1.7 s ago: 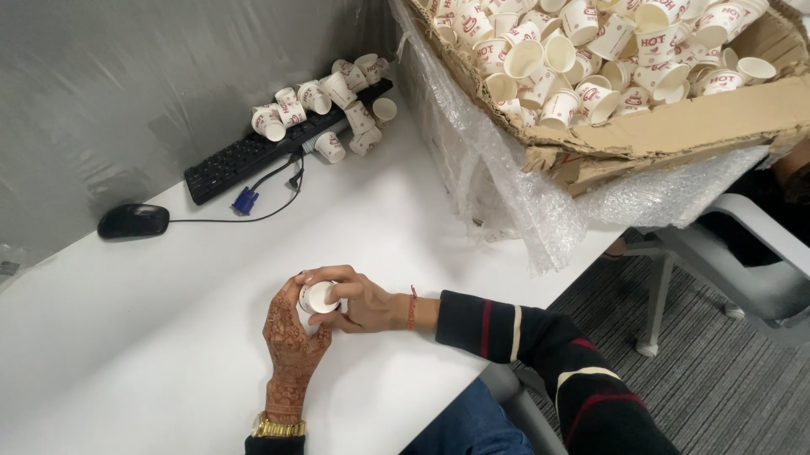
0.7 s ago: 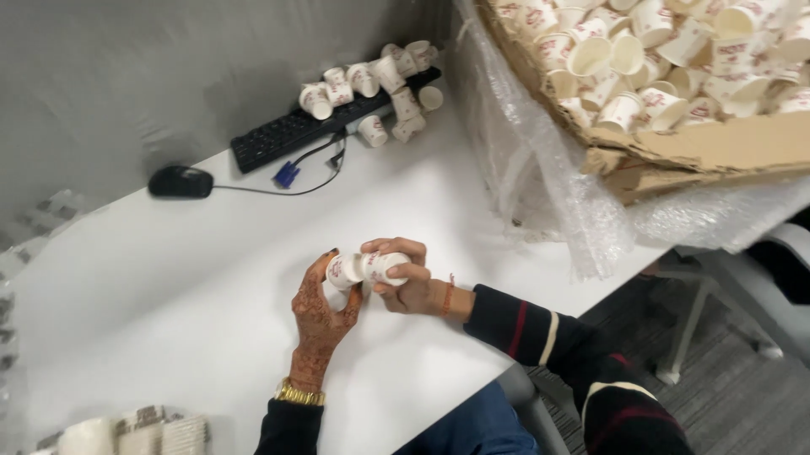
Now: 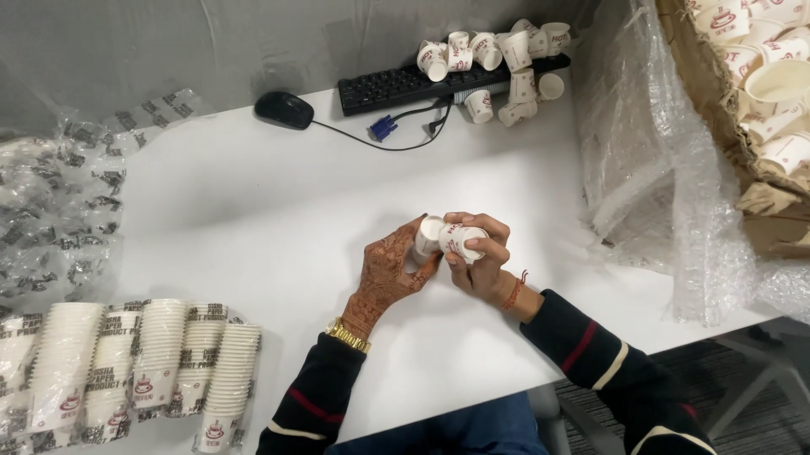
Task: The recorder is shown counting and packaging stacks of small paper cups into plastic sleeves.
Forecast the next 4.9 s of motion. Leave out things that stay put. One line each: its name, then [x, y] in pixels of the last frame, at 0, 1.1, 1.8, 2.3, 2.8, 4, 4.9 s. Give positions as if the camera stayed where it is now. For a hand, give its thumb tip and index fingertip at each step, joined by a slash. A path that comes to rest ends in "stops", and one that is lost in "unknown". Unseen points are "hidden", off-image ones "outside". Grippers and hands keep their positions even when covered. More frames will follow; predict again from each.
stack of white paper cups: [427, 240] [417, 242] [417, 246] [414, 243] [413, 232] [410, 231] [379, 232]
white paper cup with red print: [463, 241] [467, 224] [427, 233] hidden hidden hidden hidden
white paper cup with red print: [549, 86] [549, 86] [549, 86] [549, 86] [552, 82] hidden [489, 194]
white paper cup with red print: [516, 112] [516, 112] [516, 112] [516, 112] [516, 112] [532, 105] [468, 247]
left hand: [439, 254]/[427, 216] [432, 252]/[417, 219] [441, 266]/[421, 222] [432, 252]/[418, 222] [431, 250]/[415, 217] [430, 244]/[411, 213] [437, 264]/[393, 213]
right hand: [447, 252]/[471, 241] [459, 239]/[480, 222] [416, 249]/[427, 226] [492, 143]/[522, 111] [498, 116]/[549, 68] [511, 112]/[547, 106] [445, 254]/[472, 223]

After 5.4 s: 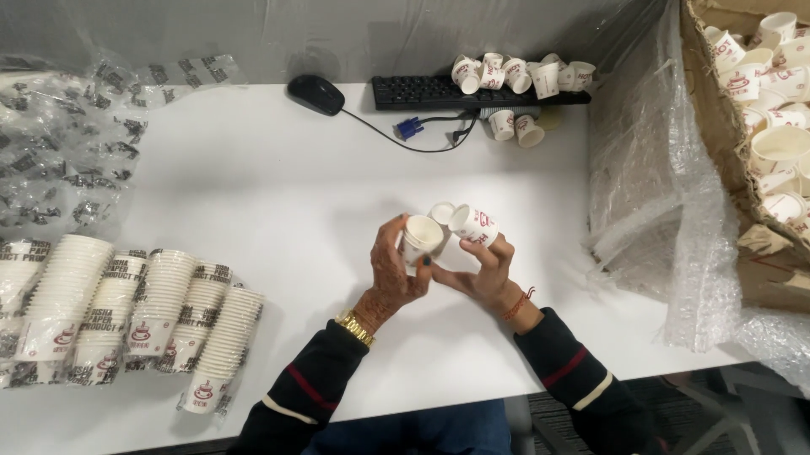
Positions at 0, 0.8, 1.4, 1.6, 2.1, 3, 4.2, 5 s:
stack of white paper cups: [440, 219] [440, 219] [440, 219] [440, 219] [440, 219] [440, 219] [406, 219] hidden
white paper cup with red print: [473, 225] [455, 212] [445, 207] hidden hidden hidden hidden hidden
white paper cup with red print: [420, 239] [410, 222] [410, 221] [423, 239] [434, 250] [425, 228] [416, 214] hidden
left hand: [430, 254]/[408, 221] [410, 238]/[389, 202] [414, 237]/[391, 201] [426, 249]/[405, 213] [441, 262]/[432, 232] [430, 247]/[411, 214] [432, 233]/[415, 209] [451, 233]/[438, 209]
right hand: [424, 267]/[464, 243] [465, 230]/[475, 200] [448, 231]/[466, 203] [456, 246]/[479, 216] [466, 252]/[461, 246] [485, 205]/[458, 201] [466, 215]/[442, 217] unknown

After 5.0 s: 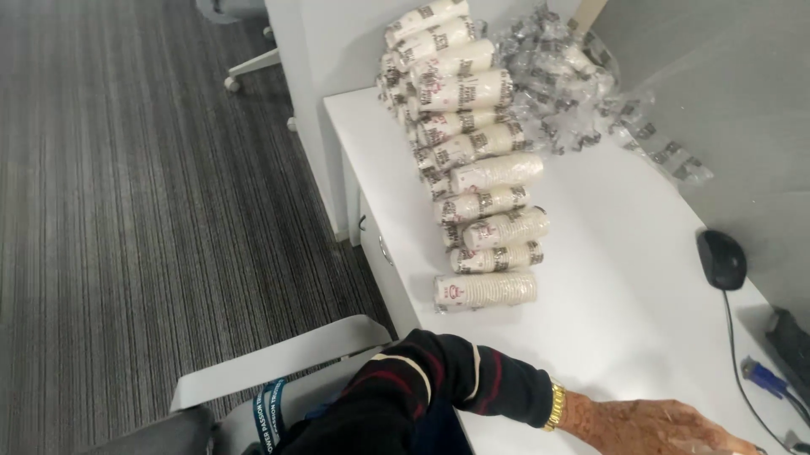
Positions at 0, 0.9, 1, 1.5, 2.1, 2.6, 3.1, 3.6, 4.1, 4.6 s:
left hand: outside outside outside outside outside outside outside outside/[686, 450] stops

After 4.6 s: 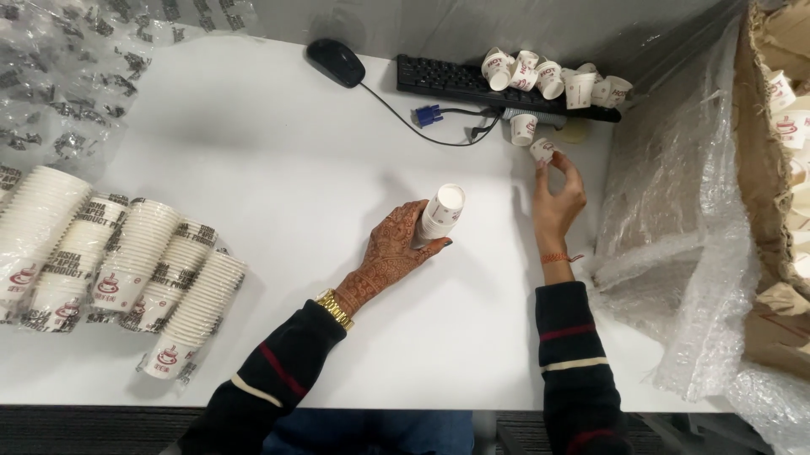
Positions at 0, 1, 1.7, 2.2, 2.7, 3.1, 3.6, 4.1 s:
stack of white paper cups: [440, 212] [451, 225] [451, 225] [451, 225] [451, 225] [446, 237] [442, 231] [457, 239]
white paper cup with red print: [544, 152] [464, 259] [442, 258] [439, 259] [430, 214] [437, 221] [441, 223] hidden
white paper cup with red print: hidden hidden [470, 255] [471, 254] [466, 257] [459, 266] [484, 231] [499, 214]
left hand: [448, 246]/[432, 206] [467, 294]/[474, 267] [462, 276]/[466, 256] [460, 278]/[460, 257] [433, 230]/[425, 205] [457, 234]/[456, 197] [457, 245]/[443, 191] [470, 259]/[467, 212]
right hand: [536, 164]/[552, 154] [475, 235]/[471, 228] [487, 230]/[475, 225] [489, 235]/[454, 245] [485, 237]/[458, 220] [468, 252]/[452, 229] [493, 235]/[479, 218] [500, 230]/[498, 194]

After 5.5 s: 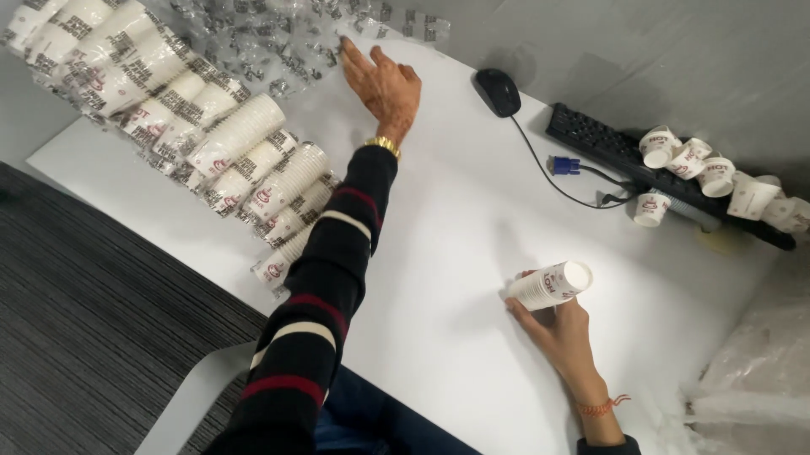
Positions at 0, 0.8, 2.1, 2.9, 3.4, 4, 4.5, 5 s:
clear printed plastic sleeve: hidden [495, 133] [573, 220] [618, 231] [615, 223] [589, 241] [598, 242] [565, 274]
left hand: [400, 67]/[368, 48] [488, 93]/[491, 104] [555, 204]/[569, 156] [598, 240]/[603, 237] [553, 244]/[551, 240] [524, 263]/[522, 253] [530, 261]/[528, 258] [511, 273]/[519, 266]
right hand: [509, 305]/[528, 280] [499, 313]/[537, 260] [601, 267]/[604, 264] [592, 291]/[599, 288] [561, 298]/[570, 301] [529, 302]/[539, 306] [530, 301]/[541, 307] [528, 313]/[534, 319]

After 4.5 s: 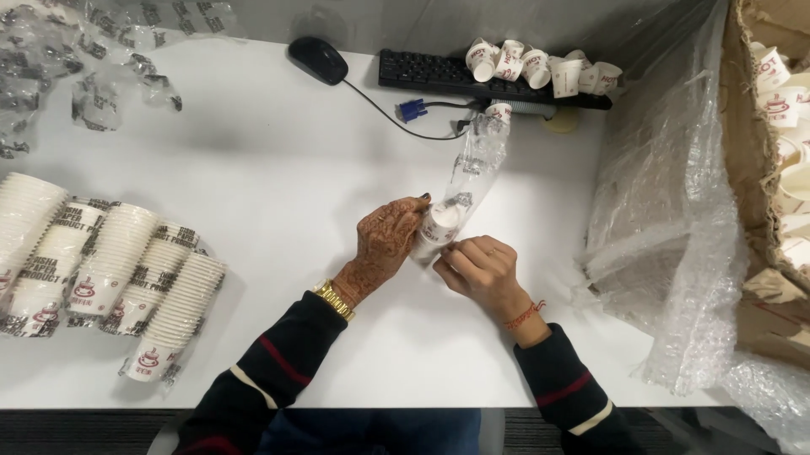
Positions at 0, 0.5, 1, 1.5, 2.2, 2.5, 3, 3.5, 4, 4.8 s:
stack of white paper cups: [437, 231] [437, 232] [443, 217] [447, 227] [459, 232] [454, 233] [457, 235] [437, 202] [472, 204] [433, 217]
clear printed plastic sleeve: [471, 174] [458, 214] [444, 196] [451, 215] [465, 225] [460, 226] [459, 232] [437, 198] [472, 204] [433, 217]
left hand: [422, 219]/[419, 217] [414, 235]/[418, 224] [416, 241]/[423, 231] [447, 246]/[429, 194] [449, 276]/[435, 210] [456, 259]/[446, 204] [453, 267]/[445, 223] [445, 247]/[432, 203] [452, 268]/[444, 259] [451, 267]/[454, 229]
right hand: [439, 255]/[449, 257] [443, 265]/[450, 267] [445, 244]/[459, 210] [434, 271]/[447, 232] [436, 260]/[441, 230] [430, 275]/[437, 243] [447, 257]/[448, 217] [428, 274]/[454, 201] [457, 246]/[510, 195] [463, 246]/[479, 210]

